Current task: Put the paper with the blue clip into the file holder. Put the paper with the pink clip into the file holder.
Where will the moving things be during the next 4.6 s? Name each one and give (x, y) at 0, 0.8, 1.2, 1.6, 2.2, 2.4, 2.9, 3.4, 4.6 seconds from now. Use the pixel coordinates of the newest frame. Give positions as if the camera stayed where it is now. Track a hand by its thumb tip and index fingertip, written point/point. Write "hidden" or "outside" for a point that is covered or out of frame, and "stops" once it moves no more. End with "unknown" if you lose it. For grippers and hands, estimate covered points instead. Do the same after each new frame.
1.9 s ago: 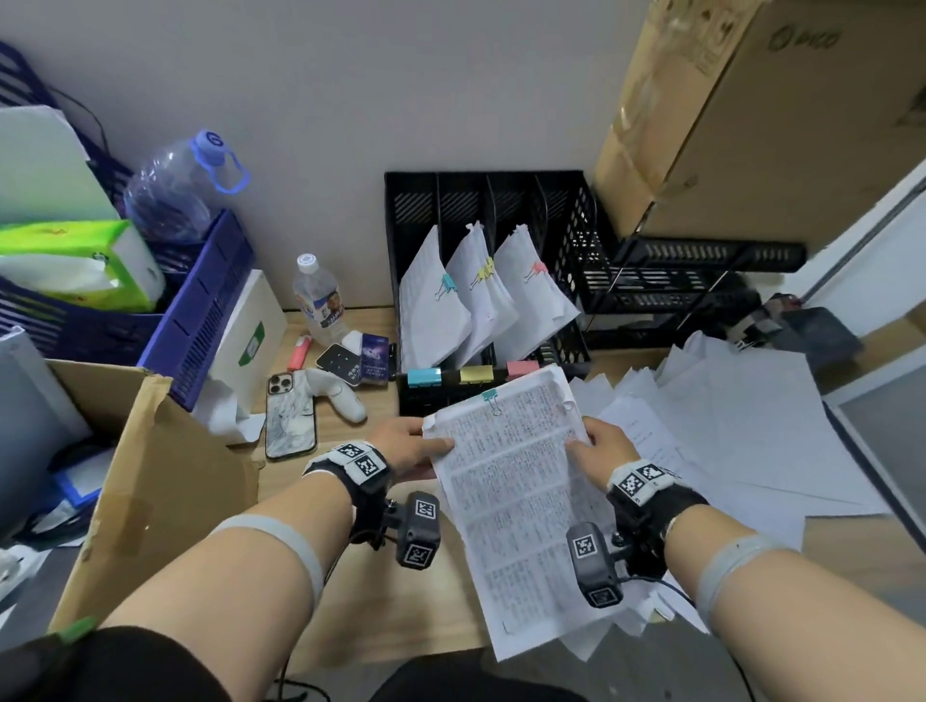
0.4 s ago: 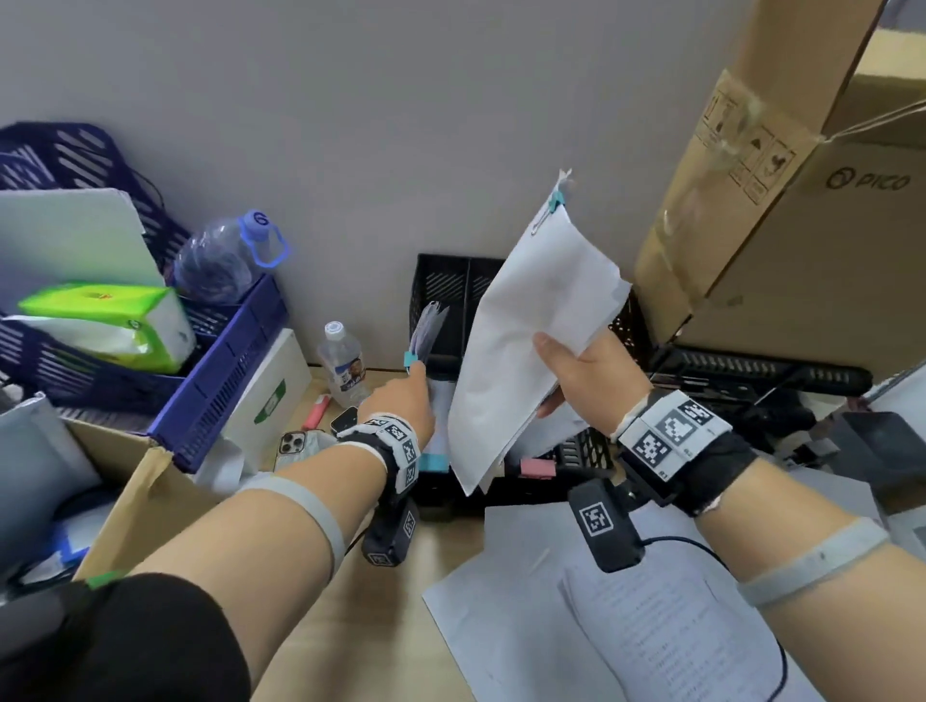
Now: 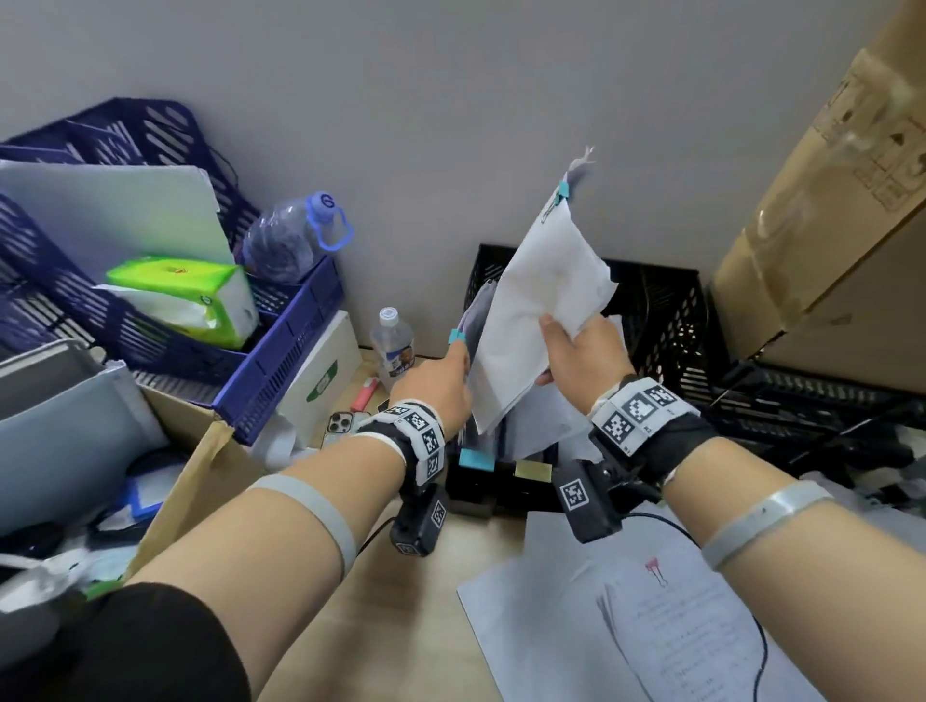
paper with blue clip: (532, 304) (506, 364) (507, 392) stops
paper with pink clip: (694, 637) (694, 637) (735, 640) (743, 666) (706, 644) (679, 637) (617, 673) (632, 630) (712, 395)
paper bundle with blue clip: (472, 321) (490, 340) (493, 378) stops
paper bundle with pink clip: (547, 417) (547, 417) (547, 417) (547, 417) (547, 417) (547, 417) (547, 417) (547, 417) (595, 351)
left hand: (459, 379)/(460, 366) (513, 411)/(501, 389) (610, 589)/(591, 581) (644, 615)/(621, 608) (607, 580)/(598, 574) (584, 553)/(582, 557) (527, 550)/(532, 561) (549, 565)/(553, 557) (633, 417)/(599, 394)
right hand: (544, 317)/(545, 342) (520, 456)/(501, 461) (678, 634)/(654, 621) outside/(692, 682) (718, 668)/(696, 646) (713, 655)/(726, 615) (677, 601)/(682, 588) (713, 568)/(706, 585) (711, 431)/(697, 436)

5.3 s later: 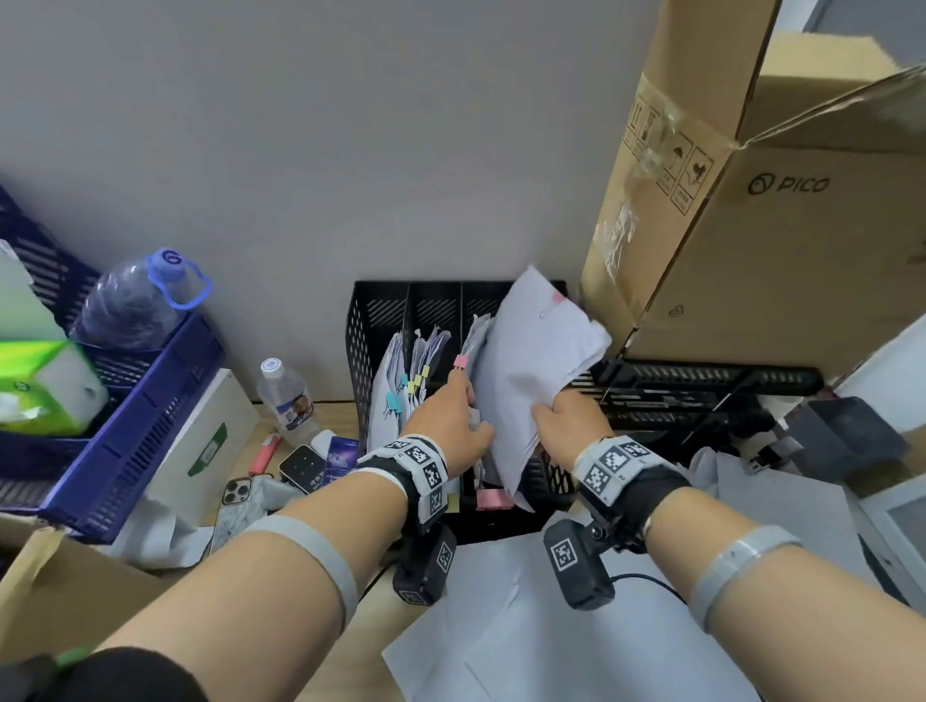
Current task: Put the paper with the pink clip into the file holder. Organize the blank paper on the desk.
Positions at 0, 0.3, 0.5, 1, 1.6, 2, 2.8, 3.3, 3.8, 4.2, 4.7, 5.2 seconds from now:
paper with pink clip: (530, 369) (527, 350) (494, 379) (519, 408) (521, 423) stops
stack of blank white paper: (593, 622) (593, 622) (593, 622) (593, 622) (717, 653) (750, 628) (739, 636) (738, 642) (721, 663) (675, 697) (731, 655) (795, 648)
paper bundle with pink clip: (472, 355) (470, 355) (469, 361) (494, 397) (495, 427) stops
left hand: (484, 422)/(469, 403) (487, 427)/(476, 402) (487, 438)/(478, 408) (531, 483)/(515, 471) (654, 641)/(644, 620) (669, 618)/(640, 584) (655, 621)/(655, 623) (631, 618)/(632, 617) (566, 603)/(554, 592) (597, 630)/(537, 585) (609, 618)/(621, 600) (682, 603)/(670, 562)
right hand: (540, 402)/(550, 430) (524, 403)/(520, 428) (511, 412)/(503, 421) (552, 495)/(536, 503) outside (858, 665)/(866, 632) (827, 668)/(896, 658) (852, 665)/(849, 663) outside outside outside (838, 701)/(830, 699)

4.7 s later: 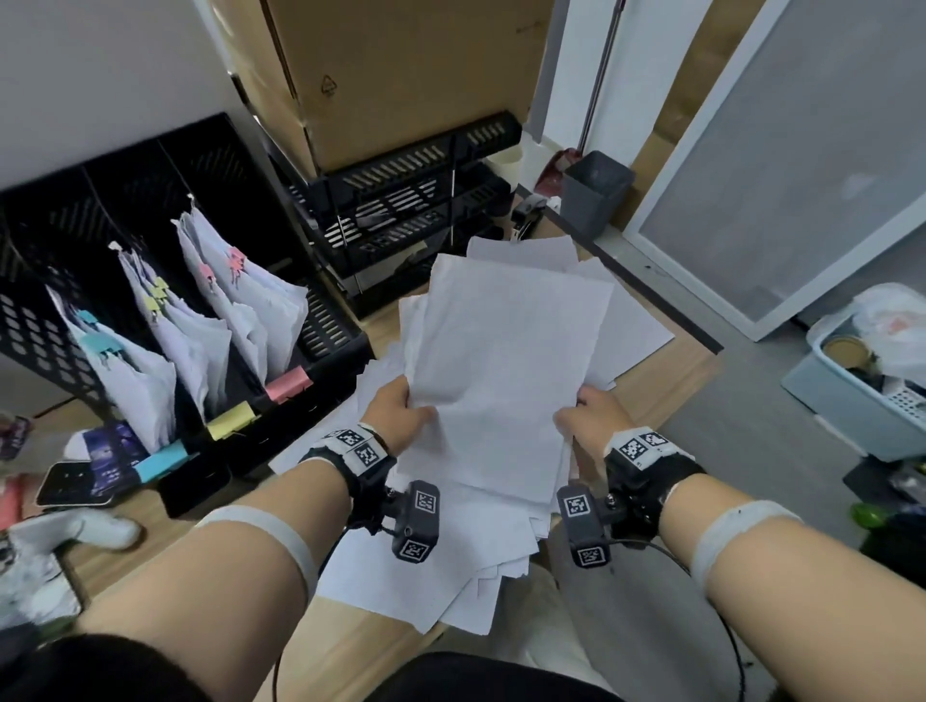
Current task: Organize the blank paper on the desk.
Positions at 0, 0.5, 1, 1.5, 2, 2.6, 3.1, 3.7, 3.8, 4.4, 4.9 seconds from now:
stack of blank white paper: (499, 376) (533, 344) (492, 430) (459, 444) (549, 360) (544, 360) (546, 364) (484, 347) (462, 378) (399, 510) (475, 428)
left hand: (429, 413)/(435, 394) (476, 366)/(460, 341) (372, 455)/(365, 461) (425, 444)/(406, 447) (456, 379)/(443, 364) (460, 354)/(433, 353) (499, 369)/(487, 360) (455, 411)/(443, 413) (426, 451)/(412, 464) (362, 519)/(351, 515) (401, 457)/(367, 433)
right hand: (562, 418)/(554, 412) (586, 361)/(585, 364) (547, 423)/(544, 417) (509, 448)/(509, 448) (633, 378)/(633, 387) (598, 370)/(612, 350) (581, 373)/(603, 359) (539, 334)/(531, 324) (515, 355)/(510, 355) (448, 454)/(447, 449) (550, 420)/(564, 427)

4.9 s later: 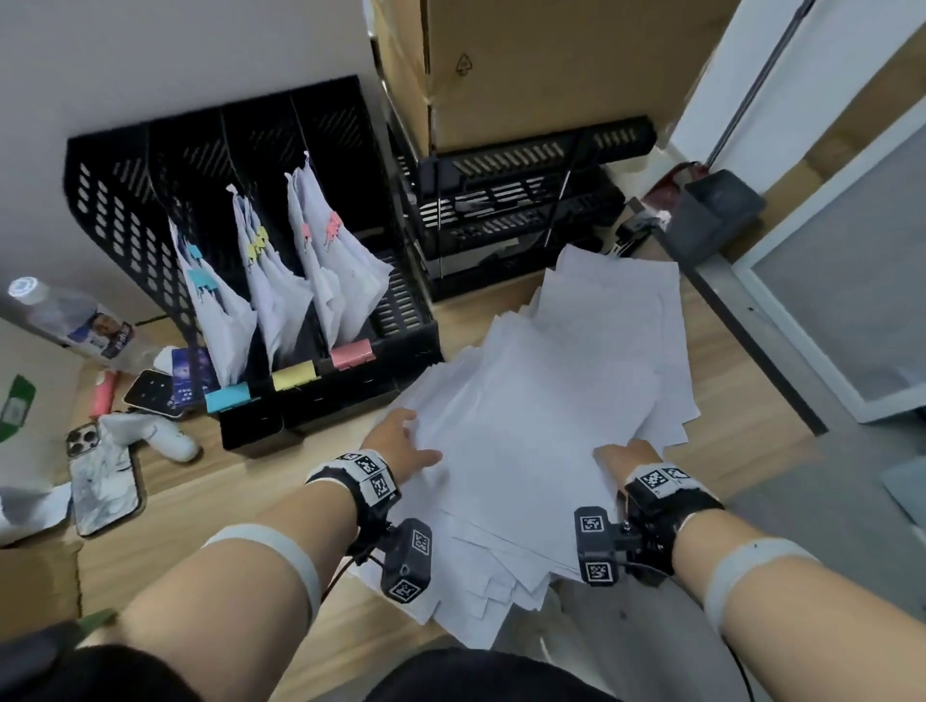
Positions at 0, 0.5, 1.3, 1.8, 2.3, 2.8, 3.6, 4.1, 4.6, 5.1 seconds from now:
stack of blank white paper: (524, 449) (506, 457) (461, 478) (396, 385) (512, 254) (565, 382) (580, 371) (622, 360) (567, 410) (576, 425)
left hand: (442, 454)/(415, 419) (425, 472)/(409, 464) (395, 452)/(405, 435) (304, 391)/(309, 394) (437, 314)/(434, 306) (515, 367)/(502, 339) (557, 350)/(522, 313) (514, 346)/(515, 312) (461, 446)/(463, 416) (460, 434)/(458, 418)
right hand: (605, 460)/(619, 472) (587, 477)/(598, 466) (520, 513)/(531, 469) (503, 499)/(535, 447) (600, 324)/(602, 301) (636, 403)/(642, 387) (631, 403)/(647, 376) (679, 397)/(669, 406) (587, 459)/(597, 460) (634, 468)/(638, 474)

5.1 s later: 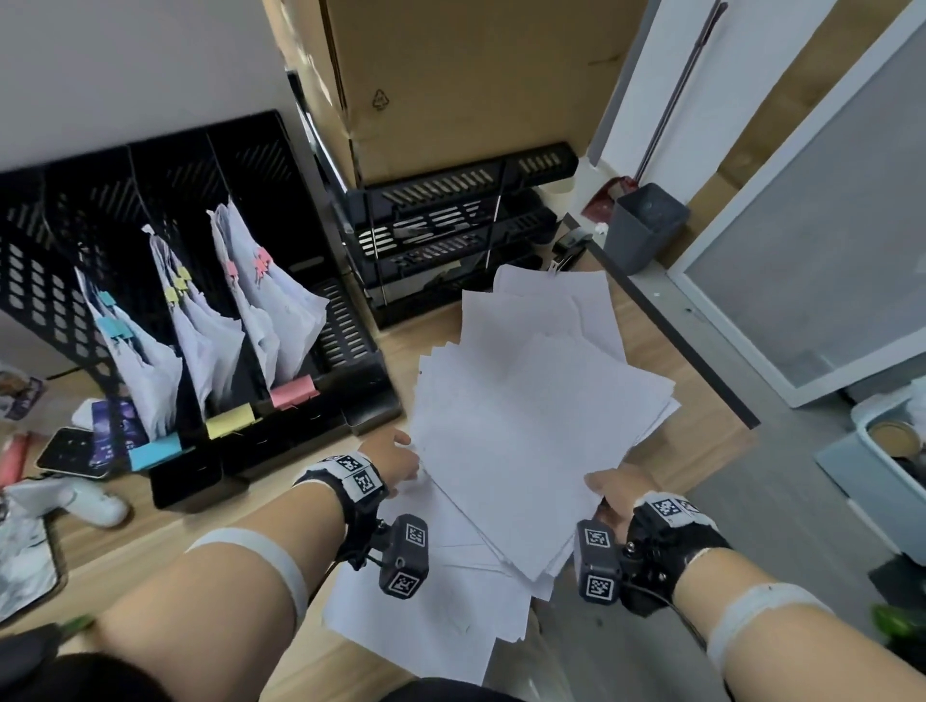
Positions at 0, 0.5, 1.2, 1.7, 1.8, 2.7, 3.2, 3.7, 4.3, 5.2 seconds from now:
stack of blank white paper: (528, 441) (527, 399) (489, 460) (477, 487) (468, 480) (411, 329) (467, 241) (549, 365) (560, 355) (547, 392)
left hand: (414, 463)/(412, 446) (436, 429)/(417, 411) (449, 442)/(411, 453) (410, 460)/(421, 438) (395, 452)/(409, 447) (286, 331)/(299, 329) (344, 266)/(335, 231) (487, 381)/(479, 343) (500, 355)/(494, 304) (522, 348)/(512, 322)
right hand: (587, 479)/(591, 485) (598, 389)/(605, 381) (560, 462)/(559, 438) (546, 481)/(566, 446) (541, 488)/(562, 450) (475, 401)/(519, 349) (543, 264)/(578, 237) (597, 385)/(617, 377) (654, 360)/(658, 305) (617, 379)/(621, 341)

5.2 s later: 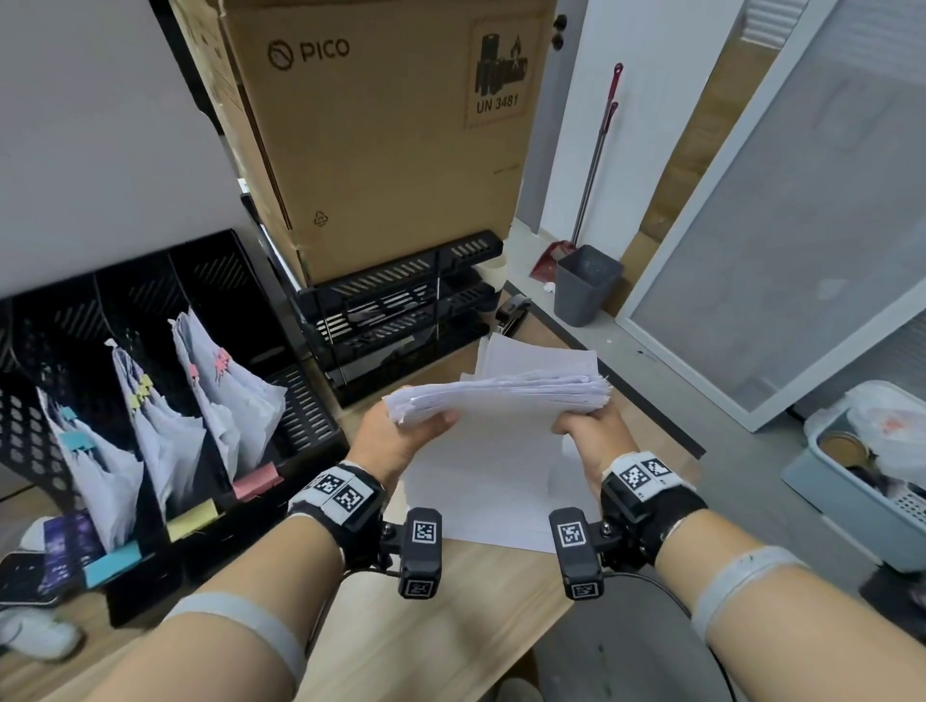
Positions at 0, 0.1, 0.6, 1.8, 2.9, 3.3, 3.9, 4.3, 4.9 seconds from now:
stack of blank white paper: (495, 449) (493, 444) (508, 446) (538, 424) (524, 485) (517, 477) (536, 436) (517, 442) (513, 340)
left hand: (463, 412)/(455, 389) (463, 412)/(453, 385) (476, 441)/(464, 414) (430, 493)/(428, 484) (425, 489)/(430, 489) (420, 461)/(431, 492) (458, 445)/(442, 454) (470, 456)/(451, 464) (444, 406)/(451, 380)
right hand: (556, 429)/(556, 394) (542, 432)/(547, 408) (553, 464)/(560, 462) (586, 397)/(579, 393) (519, 431)/(508, 426) (532, 422)/(516, 407) (596, 435)/(595, 433) (573, 451)/(566, 440) (564, 376)/(561, 365)

